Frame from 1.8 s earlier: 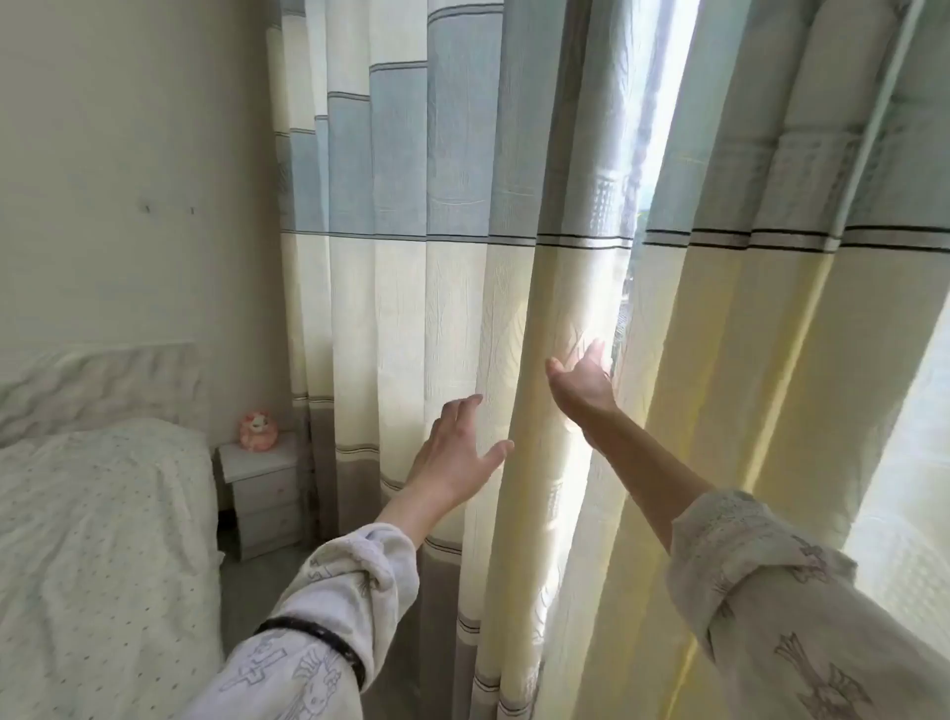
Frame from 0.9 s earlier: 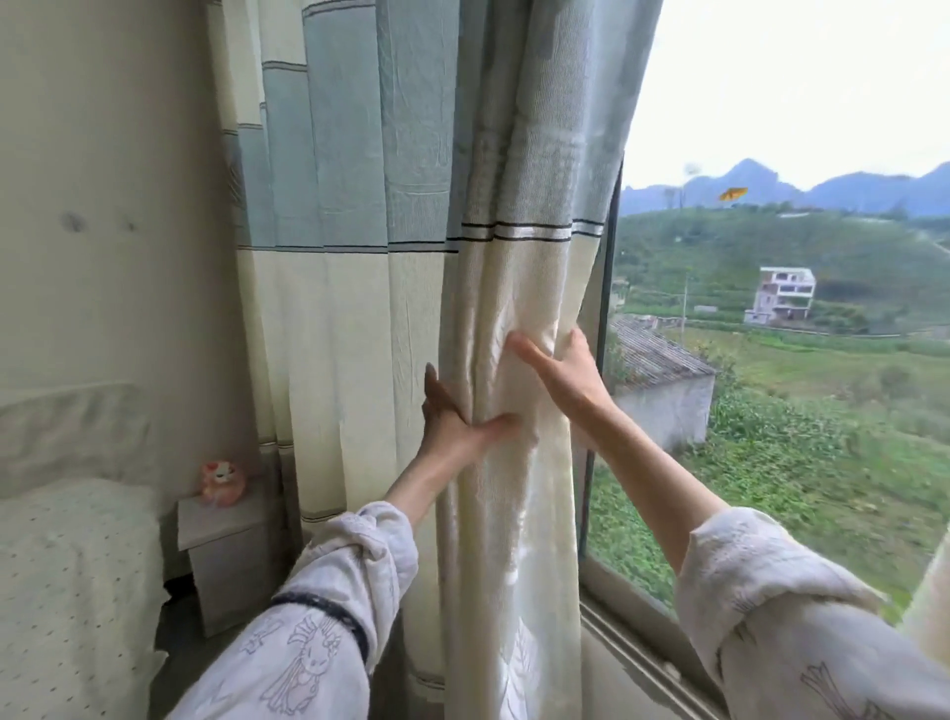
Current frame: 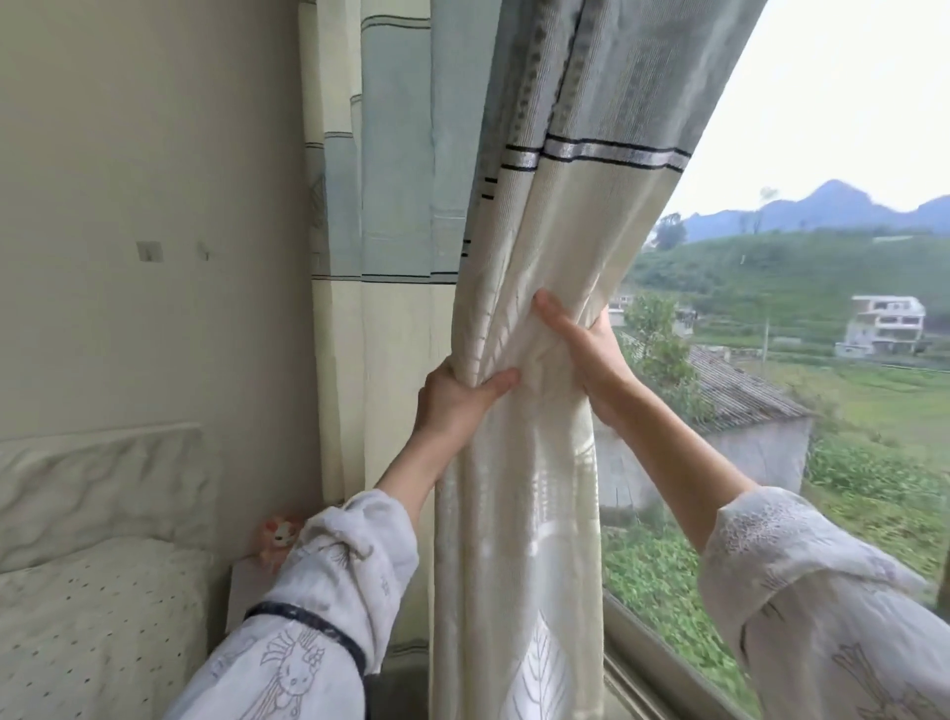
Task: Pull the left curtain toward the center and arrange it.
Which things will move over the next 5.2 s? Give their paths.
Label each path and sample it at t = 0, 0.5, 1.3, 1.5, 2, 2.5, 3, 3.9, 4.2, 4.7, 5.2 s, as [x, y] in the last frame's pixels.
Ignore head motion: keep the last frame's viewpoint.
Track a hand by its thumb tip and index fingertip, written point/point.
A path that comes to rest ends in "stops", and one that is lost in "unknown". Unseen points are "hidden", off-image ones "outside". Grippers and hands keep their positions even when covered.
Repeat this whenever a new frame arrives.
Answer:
cream and grey-blue striped curtain: [490, 312] [393, 298] [353, 277] [346, 275] [342, 282] [336, 273] [342, 262] [343, 265] [341, 276] [341, 290] [341, 299]
left hand: [518, 371]/[494, 364] [390, 334]/[339, 312] [346, 302]/[320, 289] [335, 299]/[326, 295] [329, 302]/[326, 304] [330, 305]/[326, 305] [323, 244]/[306, 232] [319, 263]/[316, 251] [324, 265]/[316, 260] [326, 292]/[326, 296] [325, 325]/[323, 323]
right hand: [532, 300]/[561, 284] [399, 293]/[421, 288] [351, 275]/[380, 268] [341, 273]/[367, 268] [336, 259]/[366, 252] [320, 217]/[360, 202] [329, 215]/[354, 199] [339, 245]/[338, 224] [342, 277]/[352, 255] [342, 296]/[354, 278] [346, 326]/[357, 309]

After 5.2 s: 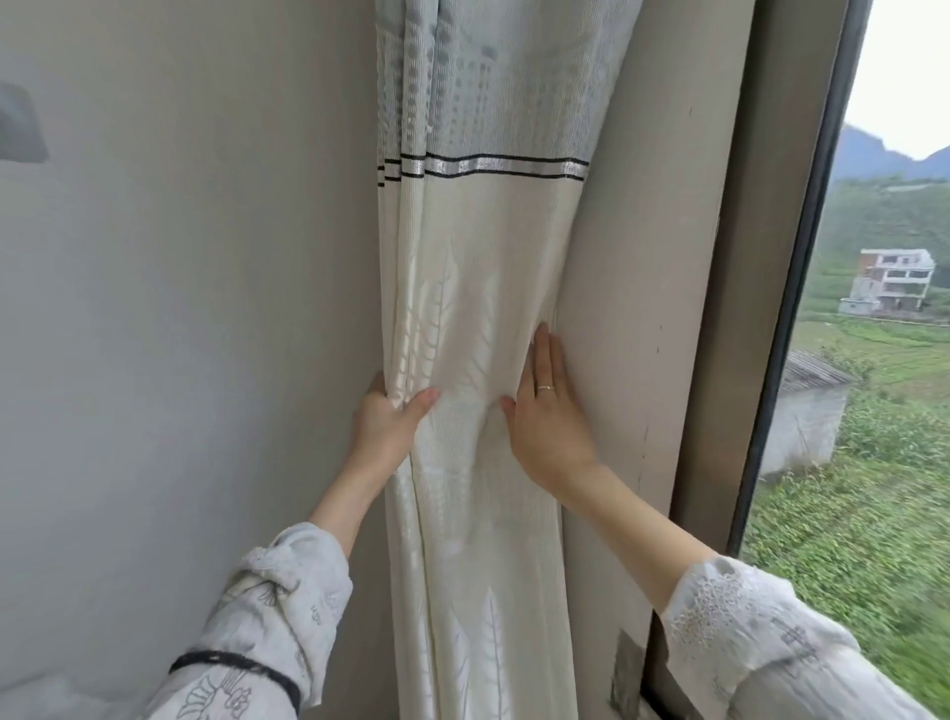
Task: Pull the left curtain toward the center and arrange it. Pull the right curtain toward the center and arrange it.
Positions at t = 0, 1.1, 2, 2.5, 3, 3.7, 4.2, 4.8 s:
right hand: [503, 389]/[538, 334] outside unknown

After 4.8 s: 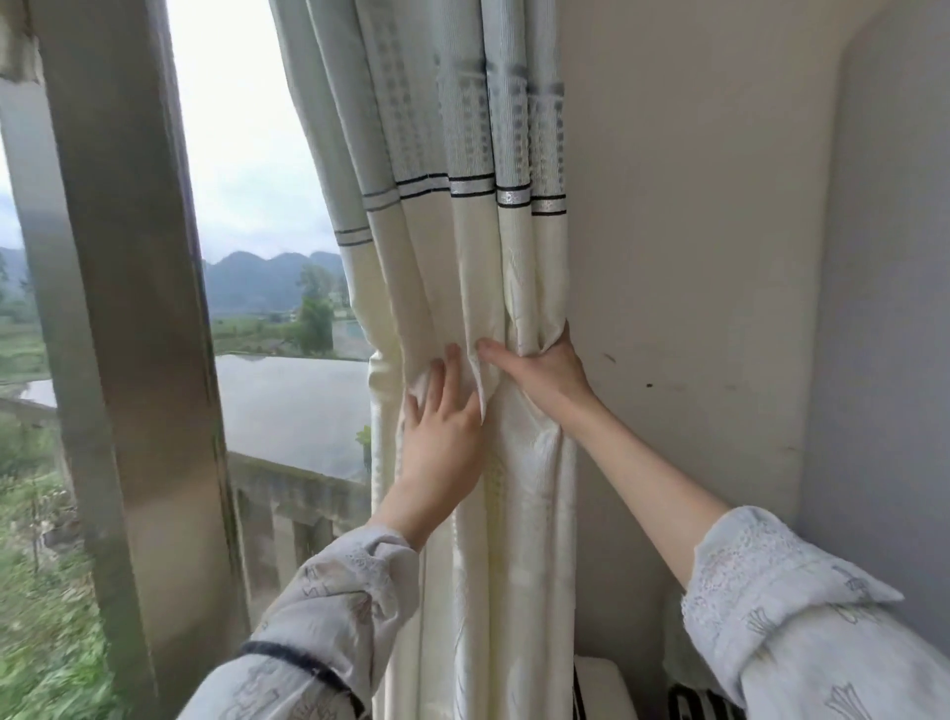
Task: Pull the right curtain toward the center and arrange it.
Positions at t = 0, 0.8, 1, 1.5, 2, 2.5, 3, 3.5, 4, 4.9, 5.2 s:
cream and grey-blue striped curtain: [468, 334] [530, 307] [509, 291] [520, 282] [516, 297] [520, 305] [519, 327] [517, 335] [518, 345] [558, 414] [602, 435]
left hand: [463, 419]/[473, 356] [482, 298]/[464, 245] [504, 253]/[463, 191] [481, 261]/[500, 198] [490, 281]/[508, 232] [493, 288]/[511, 242] [502, 356]/[482, 310] [487, 355]/[492, 322] [506, 392]/[493, 349] [458, 519]/[428, 512] [377, 567]/[371, 571]
right hand: [475, 341]/[539, 305] [496, 296]/[502, 296] [493, 285]/[507, 274] [518, 276]/[533, 268] [519, 295]/[529, 294] [529, 316]/[549, 312] [527, 351]/[538, 346] [532, 351]/[541, 348] [536, 375]/[550, 370] [540, 516]/[566, 476] [554, 416]/[595, 390]

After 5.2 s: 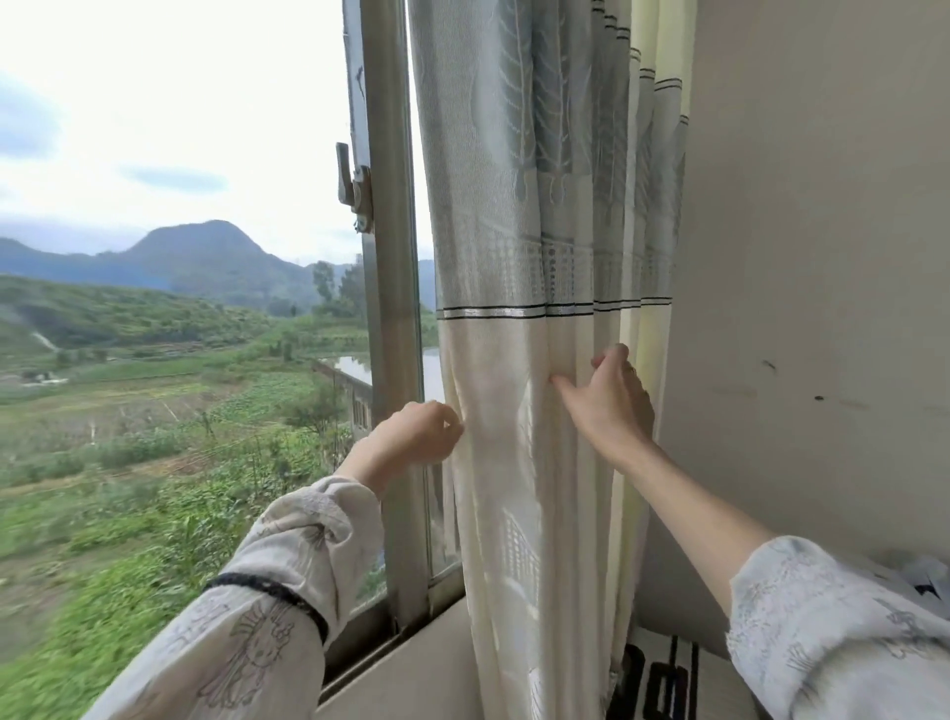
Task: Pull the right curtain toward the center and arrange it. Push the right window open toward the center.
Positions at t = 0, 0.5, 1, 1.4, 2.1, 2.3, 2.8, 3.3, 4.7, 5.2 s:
cream and grey-blue striped curtain: [549, 371] [487, 206] stops
metal-framed sliding window pane: [186, 334] [186, 334] [186, 334] [56, 180] [98, 171] [126, 181] [169, 193] [251, 209] [386, 250] [392, 253]
left hand: [458, 423]/[461, 432] [309, 336]/[327, 304] [256, 249]/[256, 182] [260, 241]/[257, 179] [280, 226]/[273, 152] [110, 221]/[51, 136] [142, 228]/[70, 153] [186, 256]/[155, 173] [325, 287]/[300, 248] [333, 272]/[332, 259]
right hand: [557, 370]/[598, 362] [386, 282]/[391, 261] [332, 187]/[324, 133] [333, 193]/[325, 127] [350, 206]/[359, 138] [348, 231]/[371, 172] [363, 255]/[374, 204] [371, 274]/[379, 220] [358, 281]/[361, 231] [361, 293]/[358, 245]

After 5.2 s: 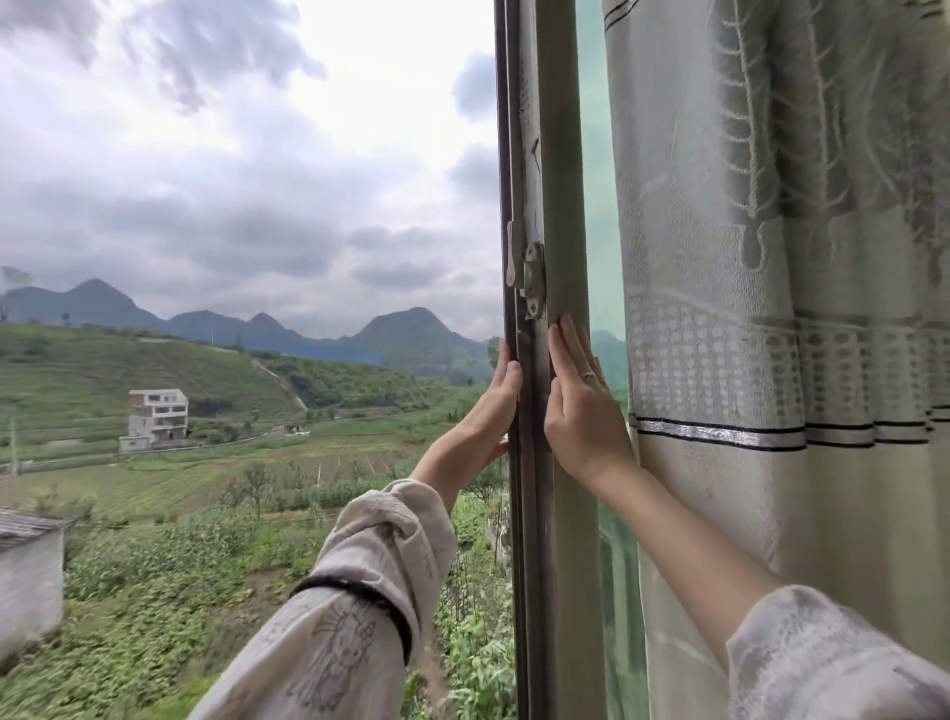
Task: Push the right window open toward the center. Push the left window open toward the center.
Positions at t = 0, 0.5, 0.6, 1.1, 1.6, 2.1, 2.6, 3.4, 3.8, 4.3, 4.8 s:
metal-framed sliding window pane: [601, 327] [574, 395] [574, 395] hidden hidden hidden hidden hidden hidden hidden hidden
left hand: [522, 353]/[520, 338] [159, 525]/[185, 519] outside unknown
right hand: [554, 377]/[552, 320] [274, 510]/[271, 483] [107, 577]/[122, 543] unknown

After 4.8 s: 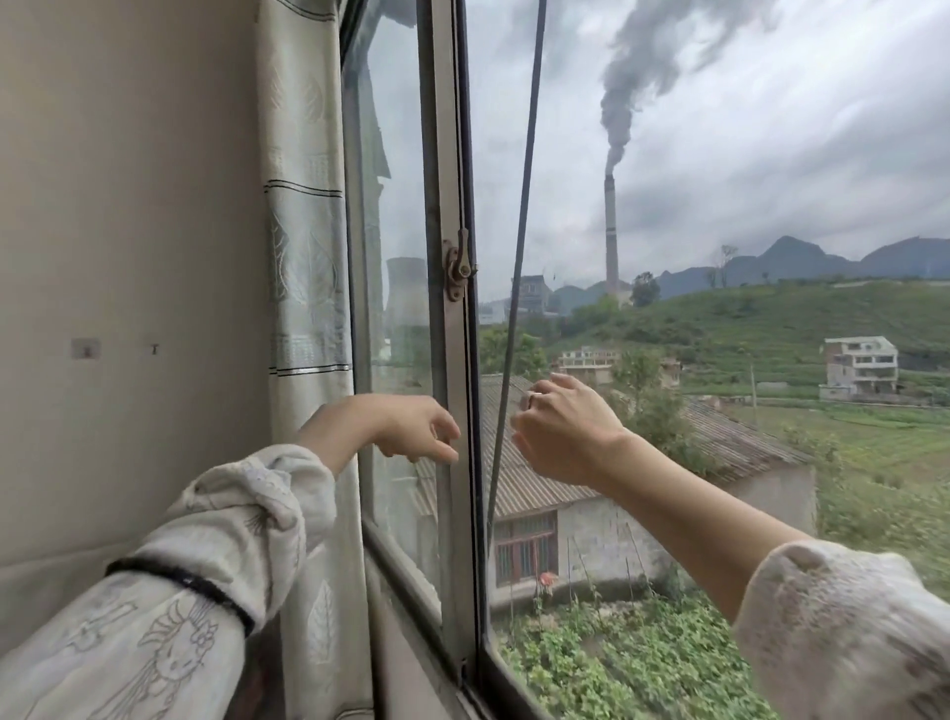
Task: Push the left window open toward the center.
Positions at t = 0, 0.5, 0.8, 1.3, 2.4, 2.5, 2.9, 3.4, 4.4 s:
metal-framed sliding window pane: hidden hidden hidden hidden hidden hidden hidden outside [636, 388]
left hand: [460, 455]/[460, 437] outside unknown
right hand: [515, 424]/[518, 425] outside unknown

